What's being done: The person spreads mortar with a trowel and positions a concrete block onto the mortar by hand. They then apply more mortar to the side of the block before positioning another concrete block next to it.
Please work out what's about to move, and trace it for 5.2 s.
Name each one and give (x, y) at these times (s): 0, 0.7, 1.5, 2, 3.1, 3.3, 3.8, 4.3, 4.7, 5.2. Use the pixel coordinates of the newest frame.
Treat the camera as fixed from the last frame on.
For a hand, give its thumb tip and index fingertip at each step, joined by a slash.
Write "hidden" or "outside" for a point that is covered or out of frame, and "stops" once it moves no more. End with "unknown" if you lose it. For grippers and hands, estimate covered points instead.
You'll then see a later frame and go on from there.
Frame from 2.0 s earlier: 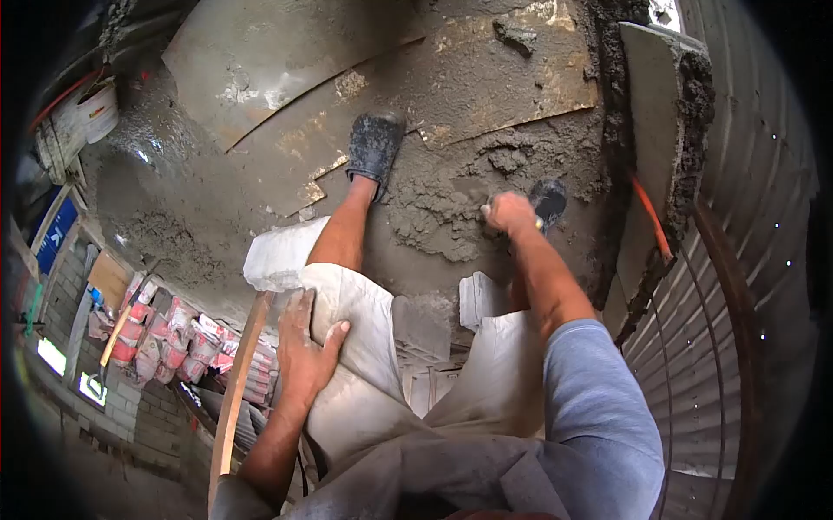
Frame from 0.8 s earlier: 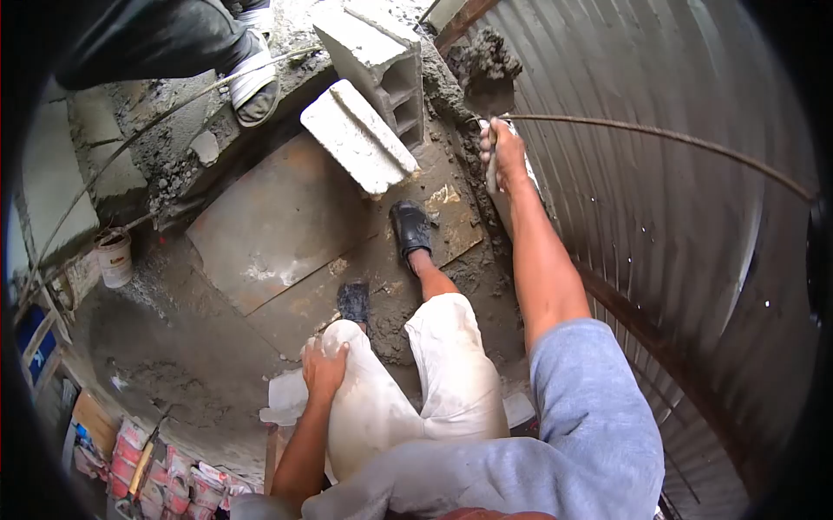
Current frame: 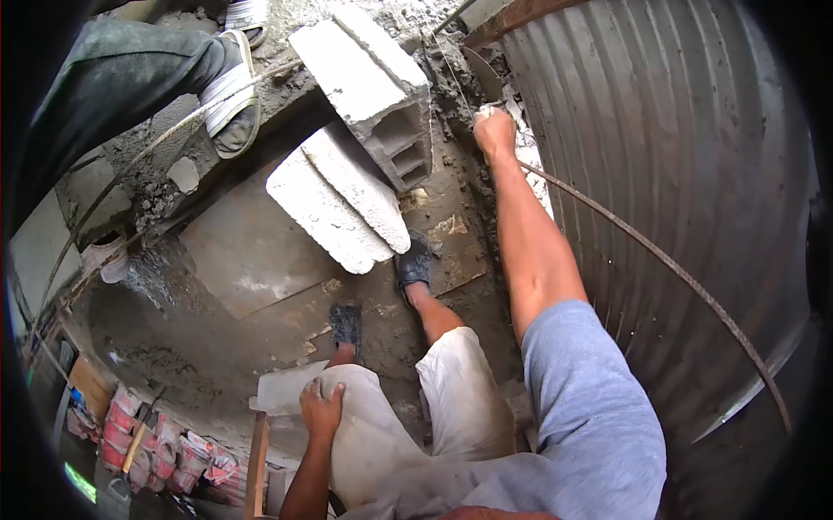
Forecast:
steel masonry trowel: (484, 81) (479, 78) (503, 439) (514, 475) (559, 465) (549, 454) (550, 467) (554, 462) (557, 455) (561, 457)
left hand: (340, 386)/(316, 377) (345, 383)/(319, 375) (285, 440)/(283, 441) (252, 458)/(252, 451) (356, 490)/(350, 478) (367, 491)/(361, 479) (358, 495)/(353, 484) (368, 488)/(363, 478) (382, 482)/(375, 474) (391, 482)/(390, 475)
right hand: (477, 116)/(483, 117) (490, 108)/(492, 112) (500, 467)/(508, 461) (501, 503)/(511, 494) (547, 486)/(553, 478) (541, 473)/(549, 465) (544, 483)/(549, 474) (551, 479)/(557, 470) (554, 473)/(559, 464) (557, 474)/(560, 464)

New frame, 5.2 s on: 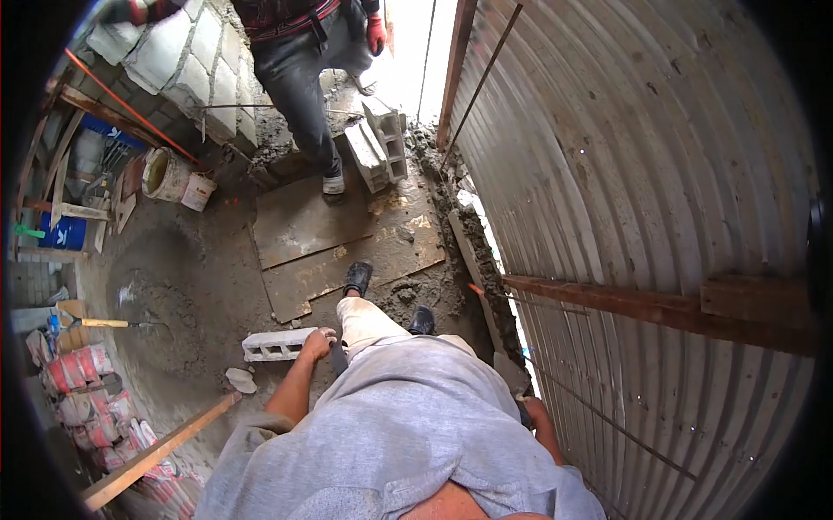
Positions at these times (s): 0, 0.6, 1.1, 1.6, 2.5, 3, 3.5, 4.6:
steel masonry trowel: (513, 377) (511, 384) (511, 378) (509, 381) (511, 379) (509, 377) (461, 320) (389, 307)
left hand: (334, 337)/(336, 332) (334, 339)/(334, 333) (335, 337)/(335, 332) (332, 338)/(333, 331) (335, 342)/(335, 335) (335, 329)/(334, 323) (332, 290)/(315, 282) (317, 292)/(307, 277)
right hand: (513, 401)/(519, 400) (507, 407)/(520, 406) (510, 401)/(517, 403) (507, 405)/(515, 406) (512, 403)/(519, 404) (509, 399)/(518, 399) (475, 335)/(484, 337) (398, 307)/(405, 310)

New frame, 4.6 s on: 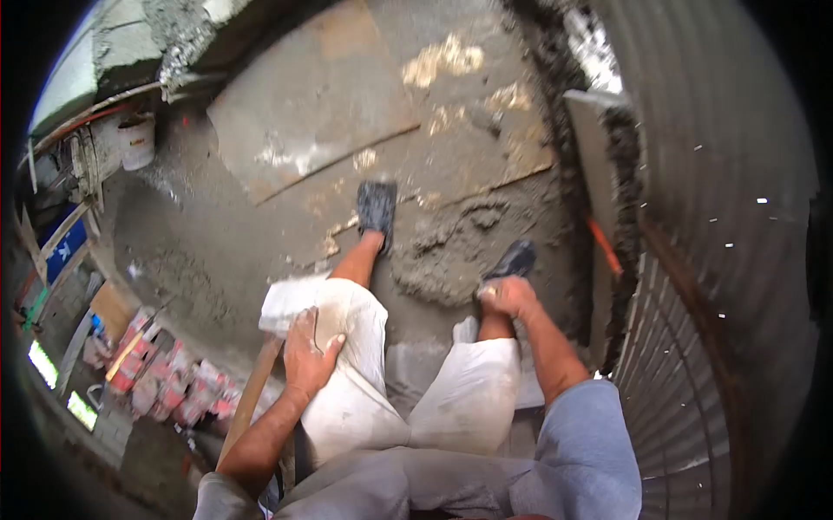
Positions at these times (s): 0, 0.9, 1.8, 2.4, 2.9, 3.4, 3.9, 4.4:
steel masonry trowel: (466, 285) outside outside (598, 23) (556, 409) (411, 444) (390, 466) (399, 448)
left hand: (337, 338)/(310, 306) (270, 316)/(257, 313) (314, 345)/(305, 339) (145, 160)/(142, 133) unknown
right hand: (483, 292)/(493, 285) outside outside (649, 87)/(666, 118) (501, 487)/(510, 478) (382, 466)/(377, 461) (362, 476)/(348, 474) (375, 466)/(381, 454)

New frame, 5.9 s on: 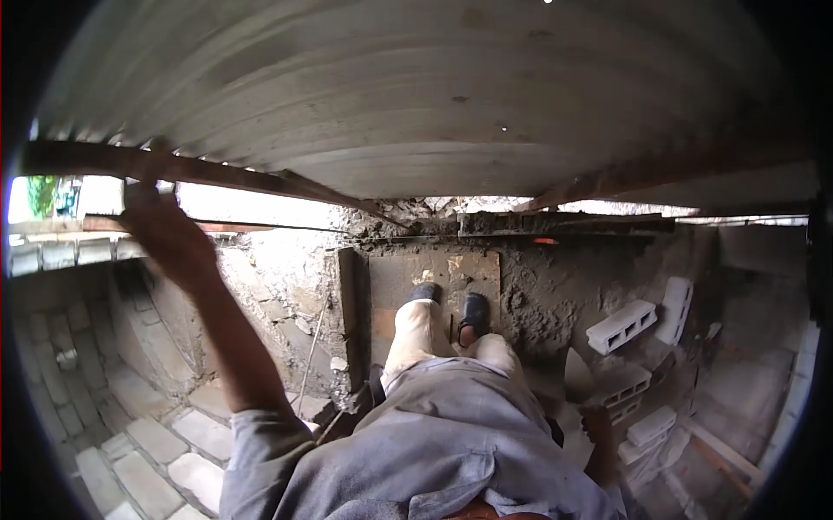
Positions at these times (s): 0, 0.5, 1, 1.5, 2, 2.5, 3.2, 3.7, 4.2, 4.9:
steel masonry trowel: (579, 380) (561, 374) (576, 372) (577, 361) (575, 365) (571, 370) (575, 331) (576, 338) (577, 345) hidden
long rusty rebar rod: (332, 195) (354, 227) (360, 276) (350, 326) (348, 228) (342, 190) (341, 228) stops
left hand: (127, 189)/(135, 159) (286, 201)/(330, 215) (293, 318)/(318, 331) (295, 402)/(319, 406) (308, 249)/(277, 192) (331, 162)/(327, 158) (338, 253)/(310, 224) (396, 405)/(392, 404) (359, 324)/(354, 318) (378, 365)/(373, 364)
right hand: (582, 406)/(583, 412) (567, 405)/(568, 410) (582, 400)/(584, 404) (589, 384)/(593, 384) (579, 393)/(583, 397) (576, 399)/(578, 404) (587, 357)/(591, 358) (580, 403)/(584, 406) (581, 373)/(583, 377) (578, 395)/(581, 397)

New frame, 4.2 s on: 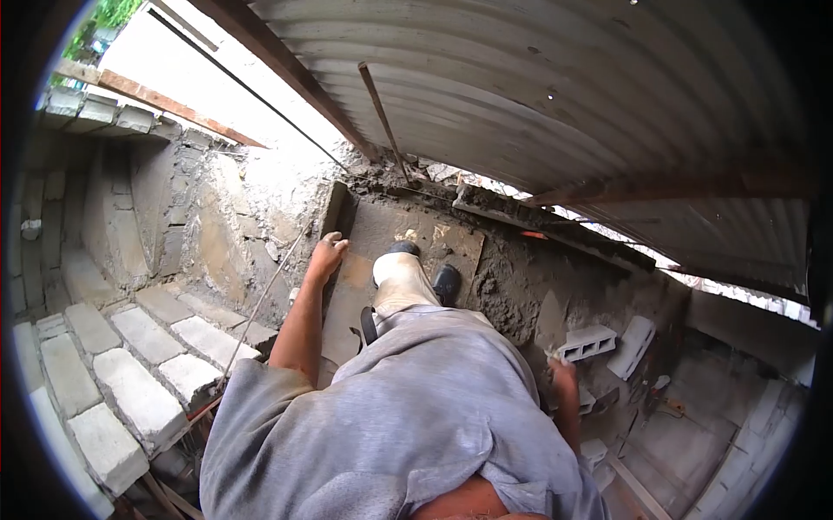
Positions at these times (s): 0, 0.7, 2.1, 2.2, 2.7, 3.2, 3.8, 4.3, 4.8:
steel masonry trowel: (551, 328) hidden (536, 336) (533, 338) (537, 341) (536, 342) (537, 349) stops
left hand: (345, 243)/(340, 238) (347, 296)/(340, 295) (344, 285)/(337, 280) (342, 292)/(336, 288) (347, 302)/(342, 300) (351, 285)/(344, 281) (357, 272)/(352, 267) (355, 276)/(352, 272) (347, 299)/(346, 299)
right hand: (549, 356)/(549, 362) (540, 380)/(542, 384) (542, 364)/(545, 371) (541, 366)/(543, 374) (545, 369)/(544, 379) (543, 371)/(543, 380) (539, 377)/(538, 384) stops

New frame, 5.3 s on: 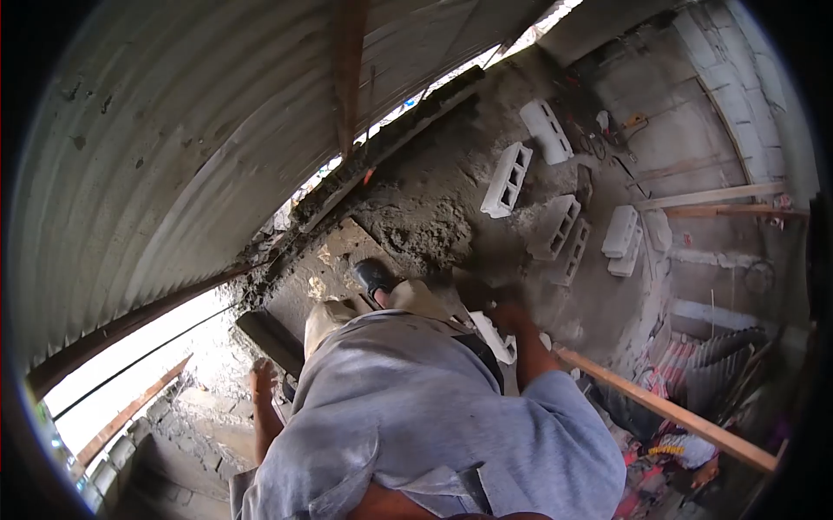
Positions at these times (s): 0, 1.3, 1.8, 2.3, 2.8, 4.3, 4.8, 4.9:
steel masonry trowel: (472, 291) (445, 326) (437, 325) (428, 325) (420, 324) (431, 330) (438, 357) (445, 361)
left hand: (268, 358)/(266, 354) (276, 392)/(271, 383) (251, 360)/(252, 356) (268, 388)/(269, 389) (258, 386)/(257, 378) (264, 392)/(268, 389) (255, 374)/(256, 367) (262, 380)/(262, 376)
right hand: (485, 305)/(491, 317) (466, 348)/(473, 350) (465, 368)/(467, 369) (452, 358)/(455, 352) (456, 356)/(451, 345) (458, 361)/(460, 359) (455, 376)/(462, 379) (457, 380)/(464, 386)

